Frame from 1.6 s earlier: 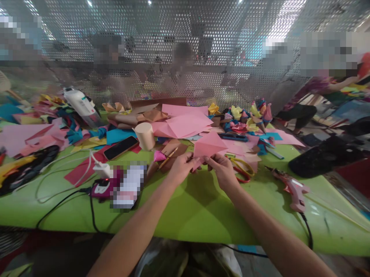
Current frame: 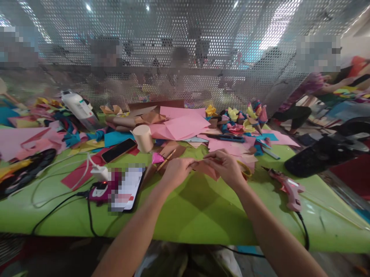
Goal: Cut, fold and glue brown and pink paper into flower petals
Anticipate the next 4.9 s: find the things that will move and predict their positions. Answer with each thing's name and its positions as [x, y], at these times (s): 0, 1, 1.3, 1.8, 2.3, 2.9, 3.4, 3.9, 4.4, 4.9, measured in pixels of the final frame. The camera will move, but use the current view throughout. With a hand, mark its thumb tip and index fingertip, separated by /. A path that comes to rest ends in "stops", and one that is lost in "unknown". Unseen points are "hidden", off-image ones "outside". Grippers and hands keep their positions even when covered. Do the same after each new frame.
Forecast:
folded pink paper square: [206, 168] [204, 169] [202, 156] [203, 157] [203, 156] [207, 157] [198, 160] [195, 159] [201, 171] [202, 174]
left hand: [195, 163]/[197, 167] [197, 163]/[200, 163] [192, 157]/[193, 159] [192, 158]/[194, 157] [188, 156]/[191, 154] [194, 156]/[195, 157] [193, 157]/[197, 152] [185, 159]/[191, 148] [194, 162]/[202, 158] [202, 164]/[199, 164]
right hand: [205, 159]/[204, 160] [203, 160]/[203, 157] [204, 158]/[204, 148] [205, 157]/[206, 143] [210, 155]/[212, 138] [216, 153]/[212, 143] [206, 163]/[198, 157] [204, 172]/[194, 153] [203, 158]/[203, 154] [204, 162]/[205, 164]

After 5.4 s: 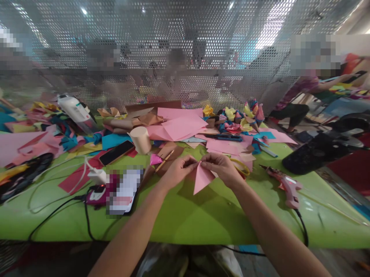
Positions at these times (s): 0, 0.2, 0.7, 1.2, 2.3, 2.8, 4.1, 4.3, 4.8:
folded pink paper square: [202, 176] [202, 177] [197, 167] [196, 162] [192, 161] [195, 161] [196, 172] stops
left hand: [201, 164]/[199, 166] [201, 164]/[198, 167] [193, 159]/[192, 161] [196, 159]/[195, 159] [188, 152]/[184, 153] [190, 153]/[185, 154] [196, 158]/[194, 157] [197, 162]/[199, 161] [198, 163]/[195, 164]
right hand: [199, 165]/[200, 164] [199, 164]/[200, 164] [195, 164]/[195, 159] [199, 162]/[192, 160] [205, 157]/[206, 145] [211, 151]/[209, 153] [199, 162]/[201, 166] stops

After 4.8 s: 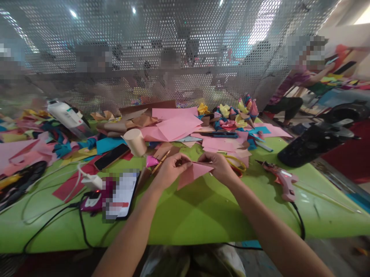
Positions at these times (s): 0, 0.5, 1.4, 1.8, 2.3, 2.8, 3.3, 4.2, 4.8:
folded pink paper square: [193, 172] [186, 169] [189, 166] [190, 167] [194, 170] [191, 167] [186, 162] [187, 163] [191, 161]
left hand: [193, 163]/[190, 164] [189, 158]/[184, 158] [188, 158]/[187, 161] [192, 161]/[192, 163] [193, 170]/[192, 172] [191, 166]/[189, 165] [187, 162]/[179, 165] [187, 165]/[185, 163] [184, 161]/[182, 157]
right hand: [193, 164]/[198, 166] [202, 152]/[203, 160] [194, 162]/[195, 162] [192, 162]/[195, 164] [192, 163]/[194, 163] [191, 163]/[194, 166] [193, 162]/[196, 165] [192, 166]/[192, 163] [195, 159]/[200, 160]

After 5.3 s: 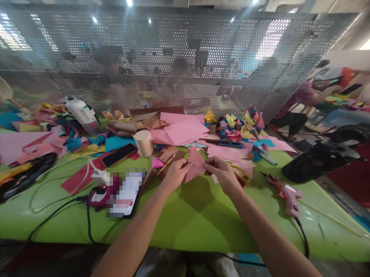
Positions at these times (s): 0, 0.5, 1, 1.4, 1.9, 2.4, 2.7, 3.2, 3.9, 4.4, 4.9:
folded pink paper square: [195, 164] [195, 165] [192, 163] [196, 168] [199, 174] [202, 180] [194, 166] [201, 160] [197, 160] [204, 184] [203, 174]
left hand: [194, 163]/[187, 170] [194, 164]/[194, 167] [194, 162]/[194, 165] [196, 165]/[195, 171] [199, 171]/[201, 175] [201, 178]/[202, 182] [194, 164]/[192, 171] [194, 160]/[188, 165] [190, 158]/[190, 167] [195, 176]/[194, 183] [198, 168]/[198, 173]
right hand: [201, 165]/[204, 165] [203, 166]/[202, 162] [201, 164]/[202, 166] [200, 167]/[203, 169] [201, 165]/[204, 170] [206, 160]/[208, 167] [200, 166]/[204, 169] [201, 168]/[205, 167] [199, 168]/[200, 168] [198, 173]/[200, 167] [211, 157]/[210, 165]

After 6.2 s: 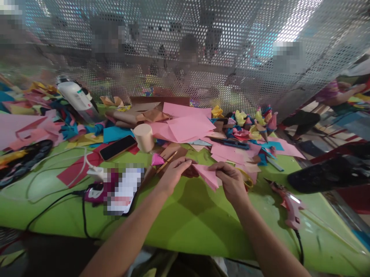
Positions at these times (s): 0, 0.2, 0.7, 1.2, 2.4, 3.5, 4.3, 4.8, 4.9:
folded pink paper square: [205, 174] [205, 175] [200, 164] [198, 164] [203, 161] [208, 162] [204, 161] [198, 167] [199, 167]
left hand: [194, 162]/[195, 166] [200, 165]/[196, 171] [193, 160]/[190, 164] [198, 162]/[191, 172] [196, 166]/[192, 174] [197, 167]/[195, 175] [194, 163]/[192, 172] [198, 166]/[193, 174] [201, 168]/[196, 172]
right hand: [213, 172]/[211, 172] [213, 173]/[208, 172] [204, 169]/[205, 171] [213, 165]/[206, 161] [209, 165]/[210, 173] [213, 168]/[215, 172] [212, 164]/[213, 172] [203, 171]/[209, 180] [204, 170]/[209, 179]

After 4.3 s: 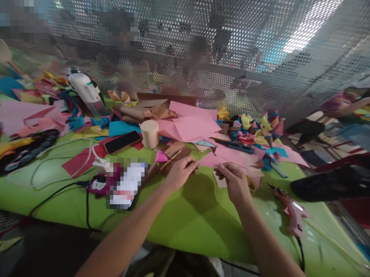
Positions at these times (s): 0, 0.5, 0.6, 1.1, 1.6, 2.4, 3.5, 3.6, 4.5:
folded pink paper square: [209, 161] [202, 166] [204, 166] [208, 163] [206, 165] [200, 163] [198, 161] [198, 161] [202, 167]
red and yellow scissors: [250, 182] [250, 182] [250, 182] [250, 182] [250, 182] [250, 182] [240, 184] [247, 176] [238, 198]
left hand: [199, 162]/[196, 170] [203, 165]/[197, 172] [206, 167]/[200, 171] [204, 167]/[194, 173] [208, 169]/[200, 173] [208, 169]/[201, 170] [205, 167]/[195, 170] [206, 168]/[193, 171] [210, 175]/[199, 175]
right hand: [218, 164]/[217, 172] [208, 171]/[213, 180] [209, 170]/[213, 179] [216, 165]/[215, 173] [210, 170]/[213, 177] [215, 166]/[212, 173] [249, 195]/[239, 177] [255, 200]/[243, 177] [241, 217]/[222, 189]

